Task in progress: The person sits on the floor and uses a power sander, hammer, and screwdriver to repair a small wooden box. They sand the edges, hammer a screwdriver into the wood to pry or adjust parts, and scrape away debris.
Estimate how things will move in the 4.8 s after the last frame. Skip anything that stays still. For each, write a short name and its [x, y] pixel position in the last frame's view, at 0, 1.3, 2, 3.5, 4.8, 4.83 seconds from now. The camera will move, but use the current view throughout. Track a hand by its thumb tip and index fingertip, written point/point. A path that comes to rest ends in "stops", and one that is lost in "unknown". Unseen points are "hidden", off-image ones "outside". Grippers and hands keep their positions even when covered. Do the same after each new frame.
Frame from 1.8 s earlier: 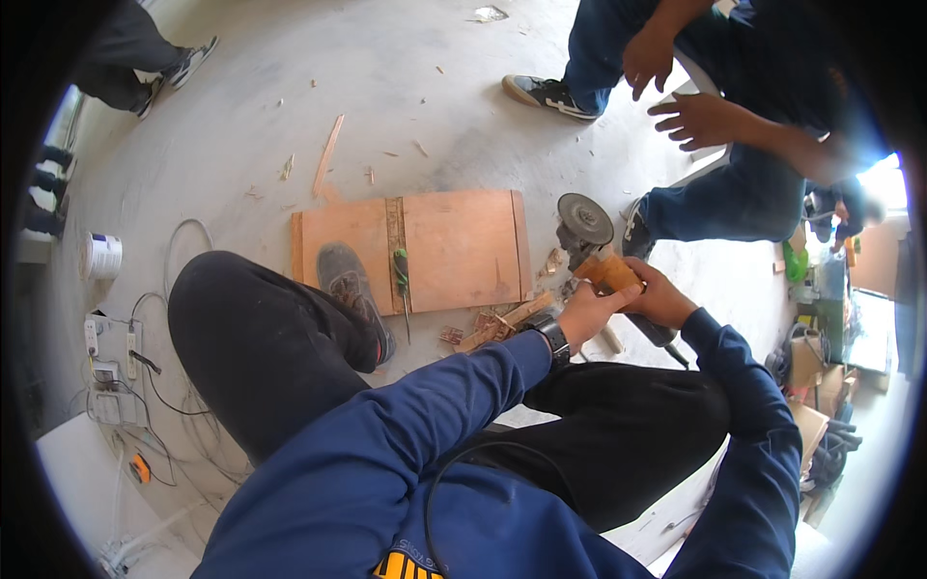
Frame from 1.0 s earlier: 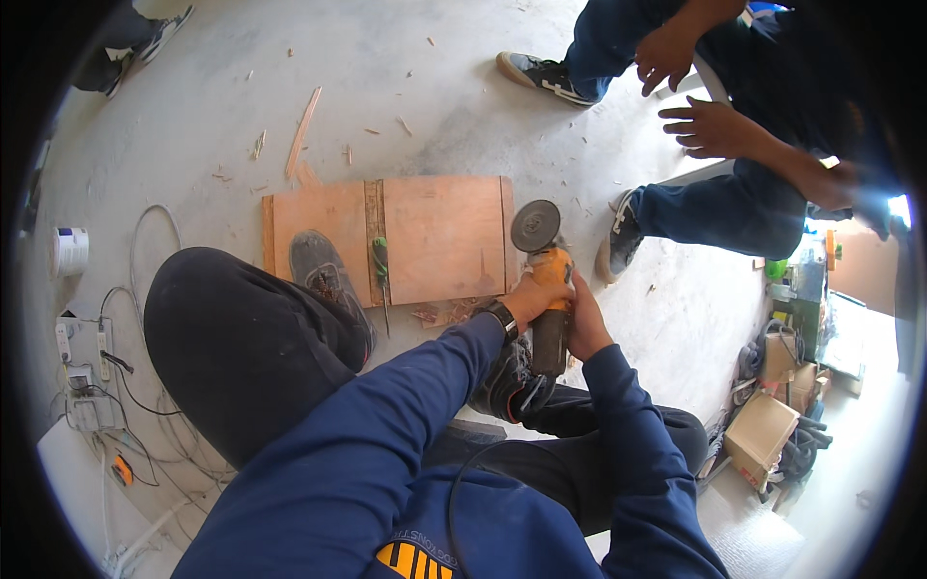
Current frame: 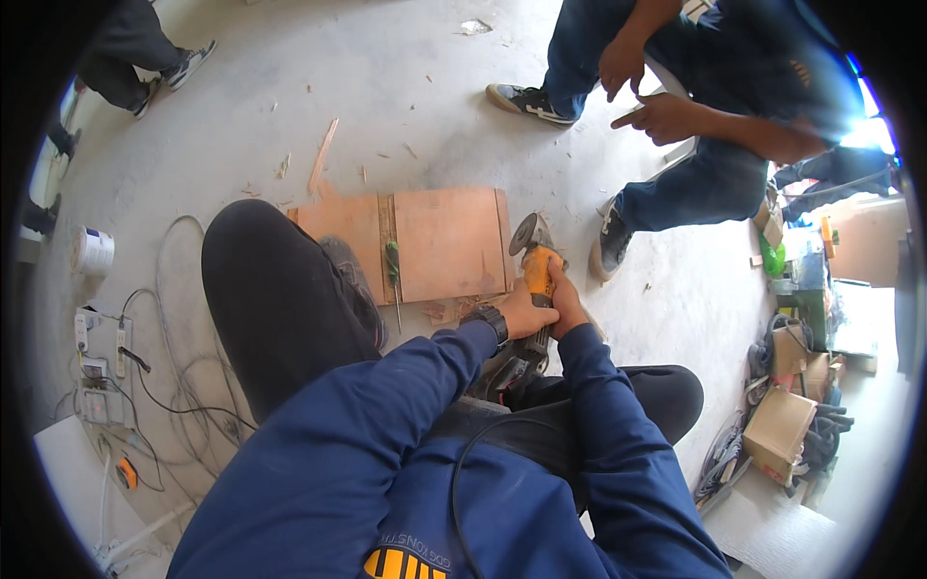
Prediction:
orange and black angle grinder: [539, 282] [544, 282] [588, 291] [602, 406] stops
green and black screwdriver: [394, 279] [394, 279] [394, 279] [461, 221] [442, 170] [445, 166]
left hand: [549, 312]/[533, 285] [552, 324]/[528, 288] [569, 356]/[557, 311] [458, 233]/[451, 226] [437, 185]/[429, 179] [436, 182]/[428, 176]
right hand: [551, 261]/[529, 263] [539, 275]/[528, 278] [568, 298]/[571, 291] [544, 411]/[539, 414] [506, 284]/[495, 278] [506, 279]/[495, 275]

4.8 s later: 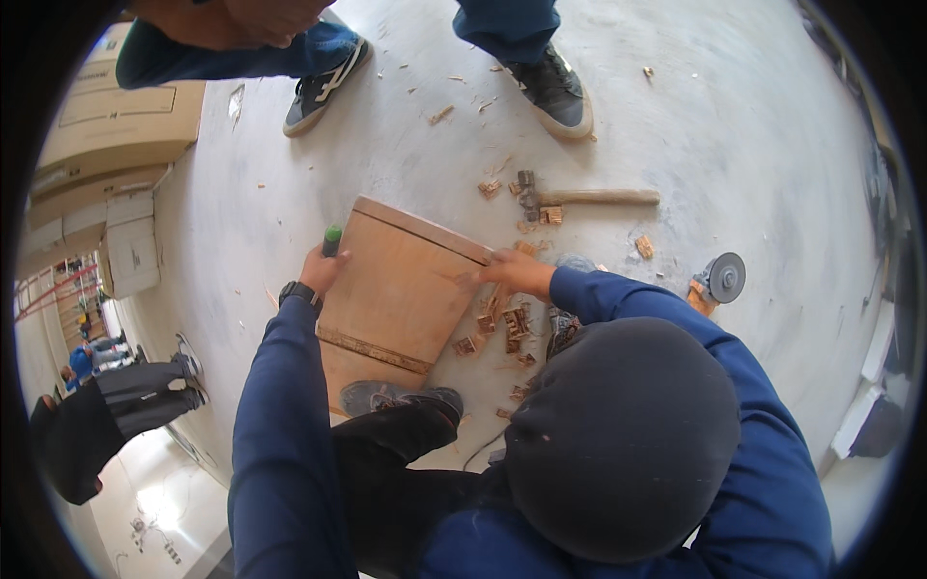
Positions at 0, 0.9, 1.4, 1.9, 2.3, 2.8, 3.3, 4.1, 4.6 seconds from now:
green and black screwdriver: [330, 249] [327, 253] [381, 296] [324, 395] [215, 515] [202, 552] hidden hidden hidden
grooved wooden board: [397, 300] [387, 300] [418, 309] [391, 326] [254, 315] [268, 381] [265, 401] [280, 436] [274, 426]
left hand: [349, 255]/[344, 253] [344, 251]/[332, 252] [390, 287]/[371, 279] [341, 357]/[317, 343] [217, 449]/[194, 427] [170, 523]/[166, 501] unknown
right hand: [470, 286]/[477, 261] [478, 287]/[484, 254] [496, 292]/[501, 280] [469, 261]/[491, 232] [203, 191]/[200, 97] [196, 410]/[170, 379] [209, 446]/[177, 407] [230, 514]/[206, 505] [200, 496]/[197, 486]

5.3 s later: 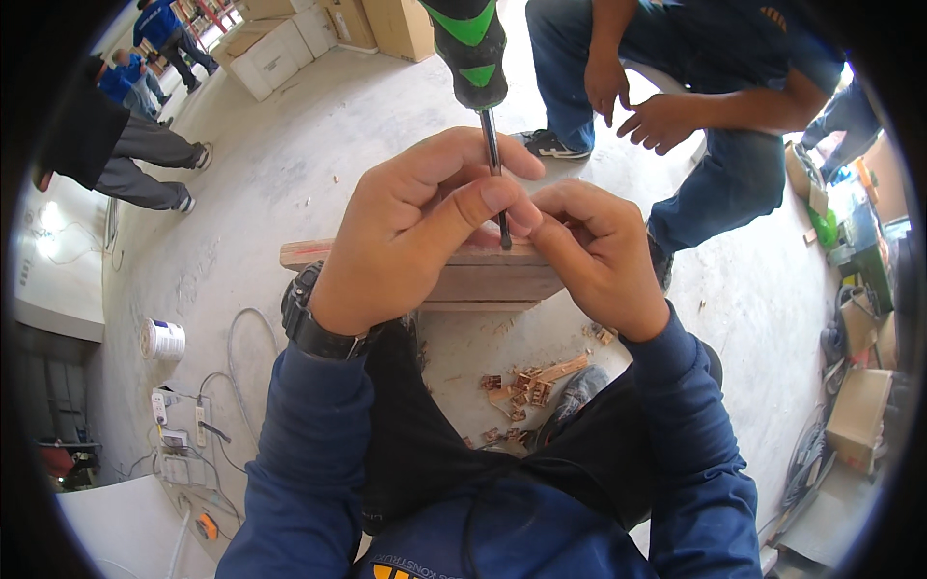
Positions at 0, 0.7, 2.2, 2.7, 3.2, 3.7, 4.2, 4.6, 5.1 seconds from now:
green and black screwdriver: [484, 104] [401, 73] [519, 62] [528, 66] [530, 70] [529, 79] [529, 82] [528, 87] [526, 90]
grooved wooden board: [463, 275] [465, 252] stops
left hand: [506, 181]/[521, 172] [472, 152]/[465, 140] [517, 136]/[524, 139] [522, 139]/[529, 144] [523, 142]/[528, 149] [521, 146]/[527, 151] [522, 151]/[526, 156] stops
right hand: [534, 221]/[523, 219] [626, 350]/[636, 338] unknown

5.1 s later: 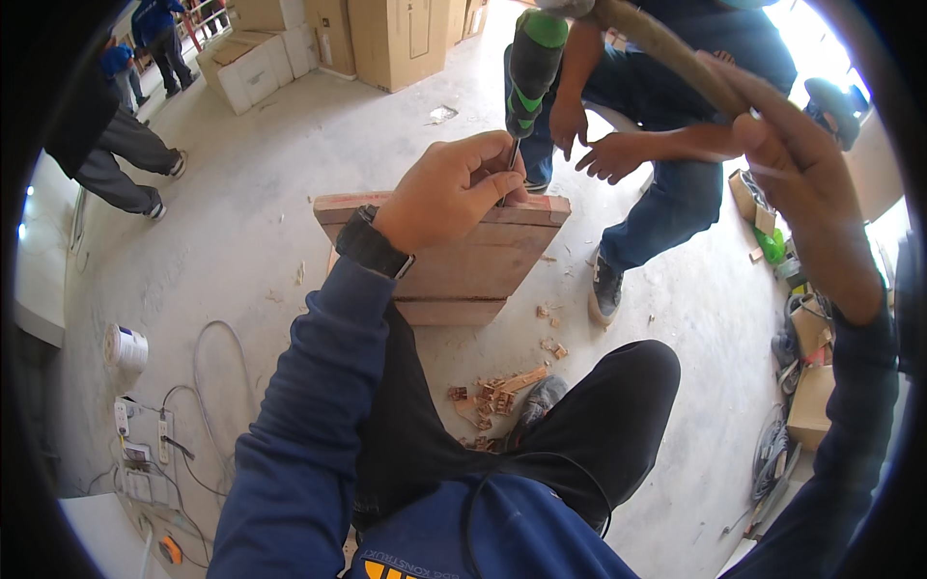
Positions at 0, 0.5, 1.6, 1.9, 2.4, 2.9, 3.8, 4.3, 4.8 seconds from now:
green and black screwdriver: [520, 127] [518, 127] [557, 345] [493, 242] [461, 98] [468, 86] [427, 101] [440, 106] [455, 110]
wooden-handled ball-peen hammer: [681, 61] [625, 120] [546, 143] [549, 143] [553, 146] [556, 147] [561, 148] [625, 86] [648, 74]
left hand: [514, 175]/[513, 177] [517, 177]/[512, 175] [605, 425]/[611, 387] [525, 304]/[513, 236] outside/[473, 6] [483, 49]/[492, 51] [457, 161]/[470, 160] [462, 166]/[474, 170] [468, 172]/[476, 176]
right hand: [771, 149]/[756, 113] [619, 140]/[615, 160] [536, 178]/[561, 173] [537, 179]/[561, 175] [540, 178]/[562, 177] [539, 177]/[563, 180] [543, 177]/[563, 180] [590, 95]/[600, 115] outside

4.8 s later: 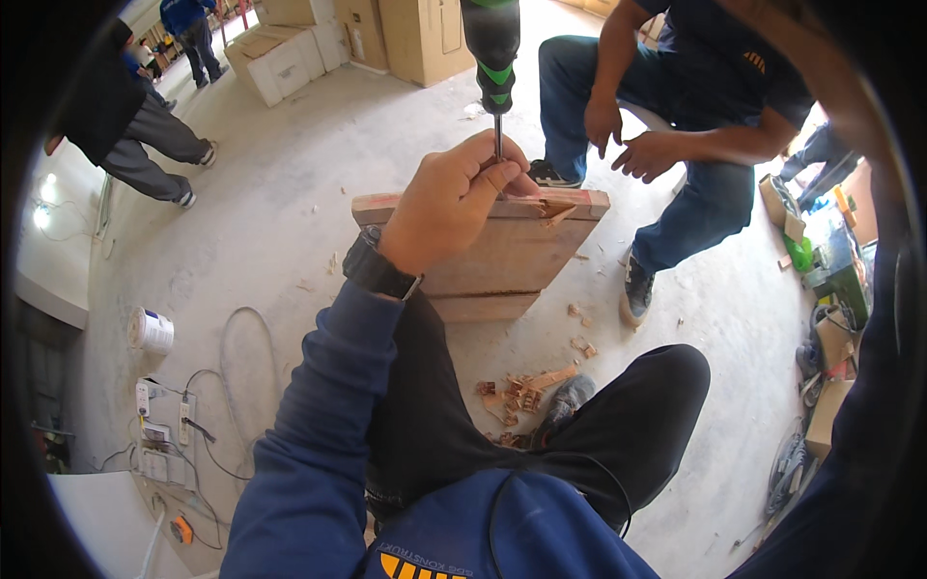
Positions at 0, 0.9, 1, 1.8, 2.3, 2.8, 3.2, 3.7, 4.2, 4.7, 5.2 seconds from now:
green and black screwdriver: [497, 104] [498, 113] [497, 114] [493, 132] [497, 128] [524, 330] [499, 119] [501, 157] [353, 104] [392, 102] [355, 115]
wooden-handled ball-peen hammer: [687, 75] [752, 48] [740, 54] [671, 91] [592, 171] [588, 175] [591, 184] [594, 190] [602, 186] stops
left hand: [510, 166]/[517, 170] [509, 174]/[518, 176] [511, 174]/[518, 177] [511, 176]/[517, 178] [482, 103]/[507, 110] [552, 342]/[557, 298] [502, 64]/[510, 116] [519, 102]/[520, 138] [317, 36]/[381, 38] [401, 109]/[435, 112] [402, 161]/[421, 170]
right hand: outside [712, 46]/[739, 59] [732, 34]/[754, 53] [638, 118]/[643, 133] [553, 200]/[580, 204] [551, 203]/[577, 208] [551, 213]/[579, 220] [552, 217]/[576, 219] [557, 216]/[577, 213] stops

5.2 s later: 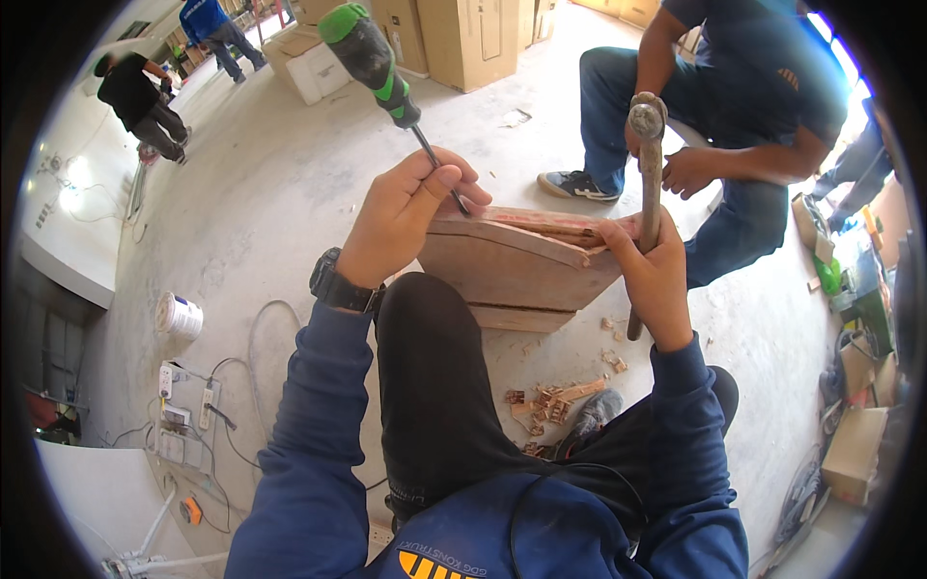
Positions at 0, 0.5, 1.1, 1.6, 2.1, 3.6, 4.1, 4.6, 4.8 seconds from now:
green and black screwdriver: [407, 119] [406, 117] [409, 124] [408, 116] [447, 117] [467, 126] [463, 138] [463, 136] [448, 166]
wooden-handled ball-peen hammer: [649, 200] [649, 199] [651, 205] [650, 198] [703, 62] hidden [627, 53] [616, 179] [612, 176]
left hand: [453, 167]/[470, 177] [451, 168]/[467, 178] [451, 173]/[468, 185] [452, 168]/[468, 179] [473, 168]/[479, 177] [485, 182]/[485, 188] [482, 190]/[480, 194] [474, 163]/[487, 183] [478, 185]/[485, 208]
right hand: [605, 225]/[624, 231] [605, 224]/[624, 231] [606, 230]/[623, 237] [605, 223]/[625, 230] [681, 87]/[688, 109] [653, 73]/outside [657, 106]/[682, 114] [589, 214]/[610, 212] [582, 207]/[614, 207]

